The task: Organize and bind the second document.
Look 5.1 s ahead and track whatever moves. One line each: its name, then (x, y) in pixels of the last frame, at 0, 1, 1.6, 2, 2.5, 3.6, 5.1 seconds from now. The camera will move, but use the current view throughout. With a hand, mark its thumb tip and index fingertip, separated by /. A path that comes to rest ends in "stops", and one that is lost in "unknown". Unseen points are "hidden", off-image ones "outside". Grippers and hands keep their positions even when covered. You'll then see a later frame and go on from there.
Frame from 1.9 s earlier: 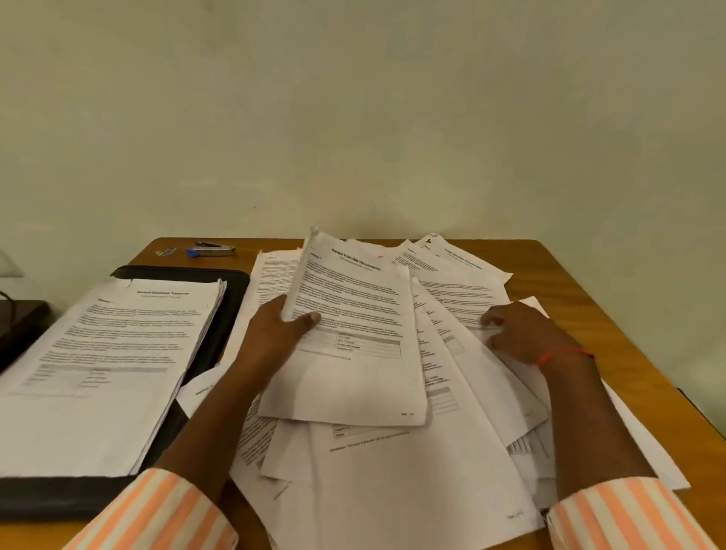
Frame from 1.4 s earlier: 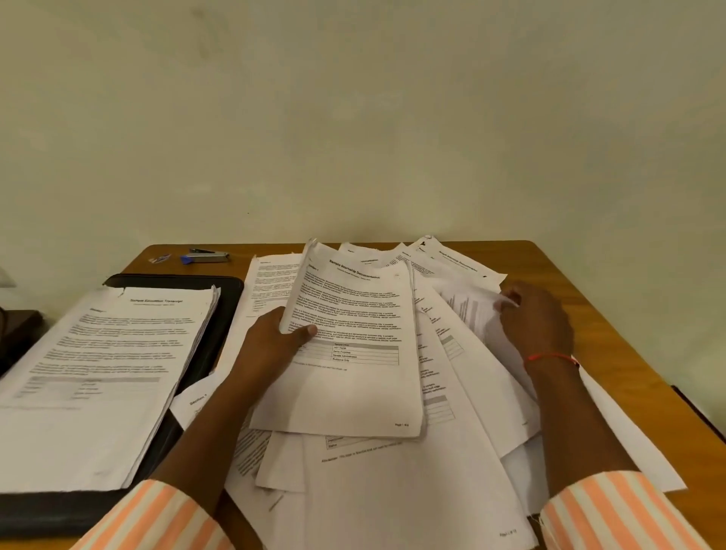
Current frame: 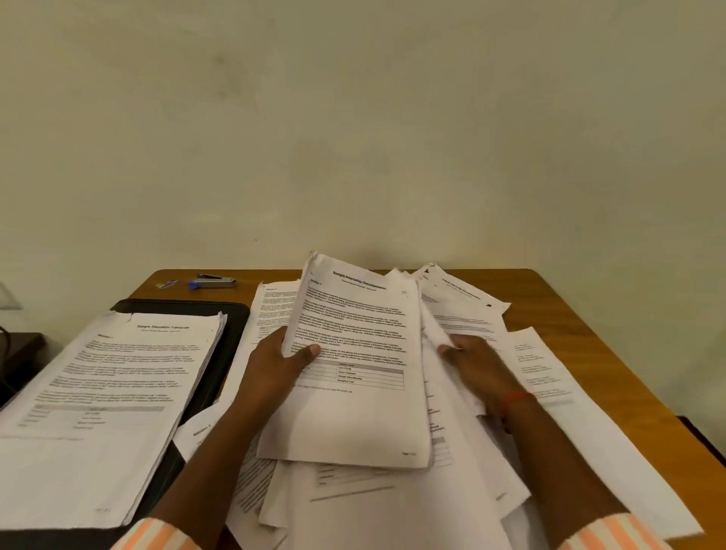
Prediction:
stack of printed internship documents: (352, 363) (347, 368) (346, 365) (352, 336) (357, 344) (351, 296) (256, 290)
printed sheet with text and table: (445, 352) (470, 333) (510, 309) (522, 291) hidden hidden hidden
left hand: (314, 341)/(307, 327) (311, 346)/(304, 334) (312, 342)/(306, 332) (308, 330)/(300, 312) (313, 321)/(300, 308) (324, 330)/(295, 298) (259, 330)/(250, 321)
right hand: (441, 344)/(434, 350) (512, 321)/(510, 315) (570, 316)/(571, 315) (565, 312)/(572, 311) (427, 316)/(417, 314) (390, 341)/(402, 318) (411, 363)/(421, 361)

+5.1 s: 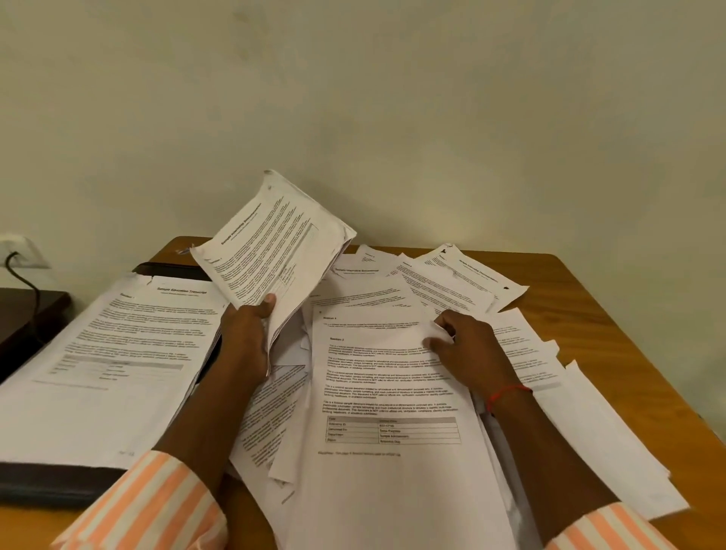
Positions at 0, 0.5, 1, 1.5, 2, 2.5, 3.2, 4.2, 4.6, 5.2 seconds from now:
stack of printed internship documents: (272, 259) (262, 255) (294, 249) (382, 330) (377, 315) (378, 306) (388, 314) (413, 313) (378, 341) (372, 341)
printed sheet with text and table: (372, 297) (372, 297) (384, 283) (460, 293) (516, 265) (549, 253) hidden hidden hidden hidden
left hand: (274, 298)/(266, 288) (270, 298)/(259, 287) (293, 299)/(279, 274) (355, 335)/(344, 305) (346, 321)/(331, 291) (343, 317)/(331, 286) (334, 304)/(322, 280) (275, 285)/(289, 289) (284, 342)/(280, 313) (302, 384)/(298, 354)
right hand: (423, 340)/(433, 338) (426, 340)/(439, 333) (442, 322)/(440, 328) (489, 298)/(485, 308) (564, 289)/(554, 293) (600, 294)/(589, 295) (468, 284)/(451, 284) (462, 336)/(473, 302) (423, 379)/(436, 339) (401, 403)/(414, 365)

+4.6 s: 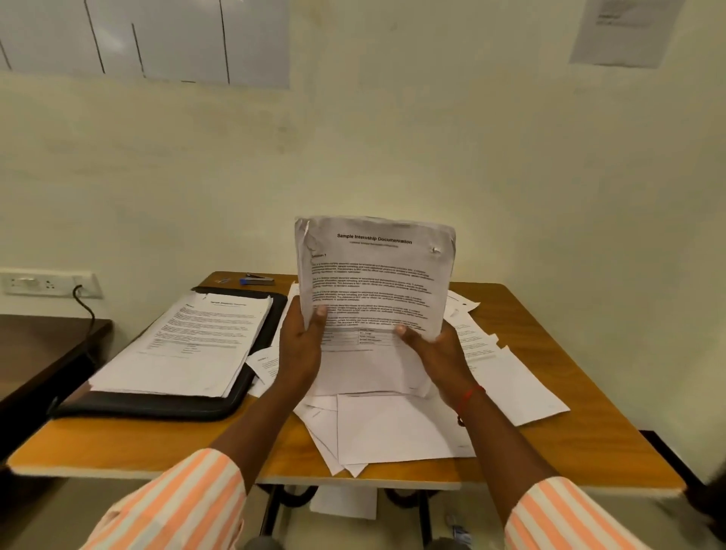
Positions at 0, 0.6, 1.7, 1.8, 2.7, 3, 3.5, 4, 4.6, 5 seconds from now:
stack of printed internship documents: (372, 306) (369, 312) (367, 339) (360, 352) (325, 364) (316, 357) (305, 352) (291, 354) (301, 353) (304, 355)
small blue and silver stapler: (258, 279) (258, 279) (258, 279) (258, 279) (258, 279) (258, 279) (258, 279) (256, 280) (278, 264) (272, 280)
left hand: (321, 304)/(317, 292) (328, 334)/(324, 321) (316, 346)/(318, 342) (300, 324)/(306, 326) (276, 295)/(278, 297) (268, 291)/(266, 290) (249, 295)/(246, 298) (245, 300)/(240, 299) (253, 291)/(253, 295) (260, 289)/(257, 293)
right hand: (398, 326)/(406, 310) (386, 350)/(394, 332) (405, 310)/(401, 302) (396, 321)/(392, 311) (359, 317)/(356, 310) (347, 304)/(349, 310) (282, 282)/(289, 282) (260, 283)/(265, 279) (278, 271)/(275, 264) (267, 288)/(265, 276)

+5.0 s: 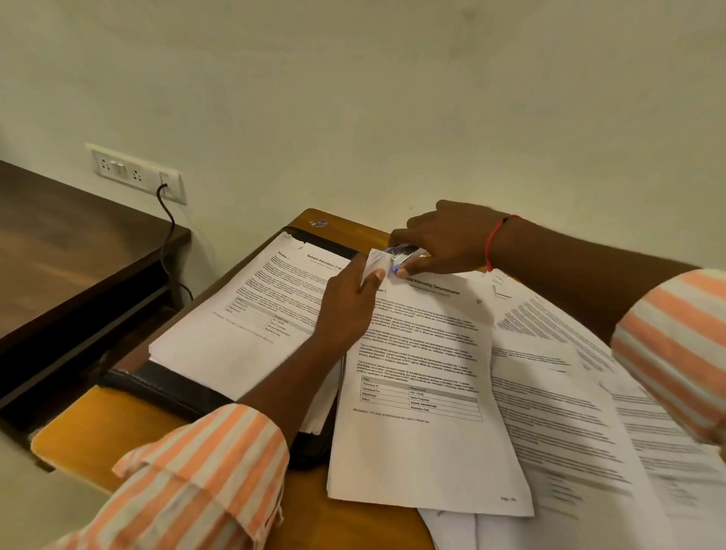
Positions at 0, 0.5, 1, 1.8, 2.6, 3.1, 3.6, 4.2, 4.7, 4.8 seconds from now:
stack of printed internship documents: (422, 380) (422, 388) (422, 392) (422, 397) (404, 378) (397, 371) (411, 383) (416, 401) (314, 348) (304, 344)
small blue and silver stapler: (406, 260) (405, 265) (403, 265) (404, 265) (367, 243) (349, 229) stops
left hand: (381, 266)/(373, 267) (386, 269)/(372, 265) (387, 273)/(374, 270) (391, 276)/(376, 272) (363, 276)/(353, 267) (359, 280)/(354, 277) (364, 275)/(350, 263) (347, 262)/(342, 256) (261, 310)/(249, 294) (251, 304)/(248, 291)
right hand: (395, 270)/(390, 246) (393, 281)/(397, 265) (392, 280)/(405, 267) (394, 285)/(405, 270) (371, 248)/(372, 238) (368, 230)/(365, 225) (387, 243)/(395, 261) (468, 345)/(456, 326) (384, 346)/(382, 340) (376, 354)/(365, 345)

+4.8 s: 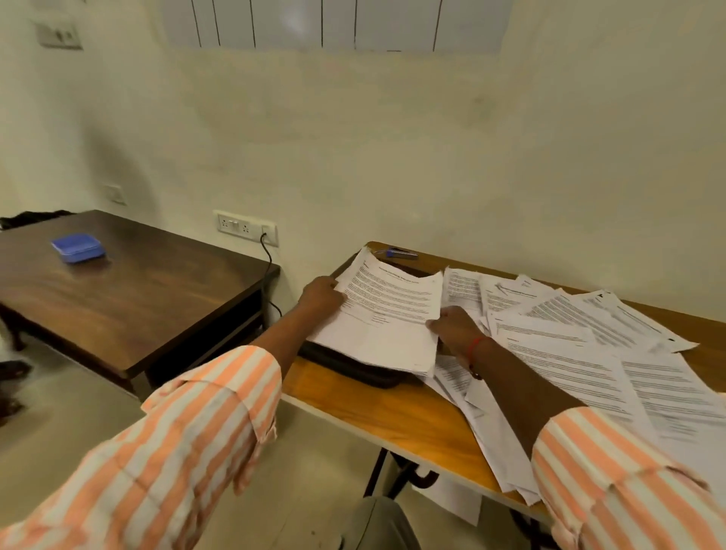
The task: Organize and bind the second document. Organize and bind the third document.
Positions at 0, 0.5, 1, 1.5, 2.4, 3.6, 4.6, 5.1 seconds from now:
overlapping printed section pages: (561, 380) (561, 380) (561, 380) (561, 380) (564, 413) (565, 390) (559, 392) (553, 394)
left hand: (344, 294)/(340, 288) (335, 288)/(329, 285) (326, 284)/(323, 293) (328, 289)/(325, 286) (522, 346)/(502, 336) (504, 313)/(479, 294) (509, 313)/(508, 317) (501, 293)/(501, 299)
right hand: (427, 325)/(419, 320) (413, 318)/(417, 316) (414, 321)/(419, 322) (430, 319)/(428, 316) (566, 347)/(607, 349) (590, 331)/(606, 329) (591, 360)/(588, 347) (588, 358)/(587, 347)

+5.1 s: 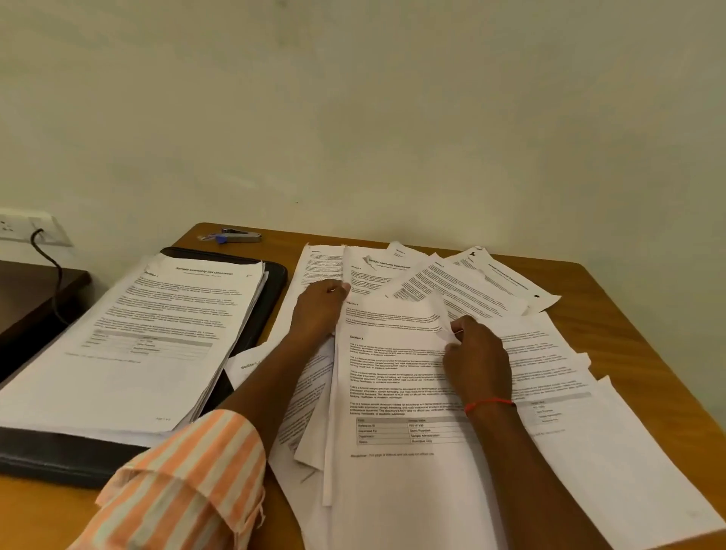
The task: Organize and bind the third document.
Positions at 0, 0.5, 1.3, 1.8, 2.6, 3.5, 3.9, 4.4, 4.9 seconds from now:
printed internship title page: (377, 272) (381, 258) (341, 263) (230, 212) (390, 376) (403, 376) (402, 378) (402, 376) (402, 366)
printed sheet with text and table: hidden hidden hidden hidden (400, 260) (400, 260) (400, 260) (444, 251) (471, 152)
overlapping printed section pages: (408, 420) (405, 422) (409, 422) (409, 420) (420, 498) stops
left hand: (350, 281)/(353, 286) (348, 284)/(347, 285) (304, 260)/(303, 257) (160, 245)/(157, 250) (357, 321)/(342, 306) (357, 320)/(353, 317) (355, 318)/(349, 314) (356, 317)/(353, 315) (355, 312)/(355, 307)
right hand: (452, 344)/(450, 330) (453, 345)/(450, 335) (459, 343)/(458, 330) (457, 344)/(458, 330) (448, 337)/(461, 325) (479, 281)/(482, 278) (470, 274)/(487, 271) (490, 250)/(496, 249) (569, 173)/(571, 176)

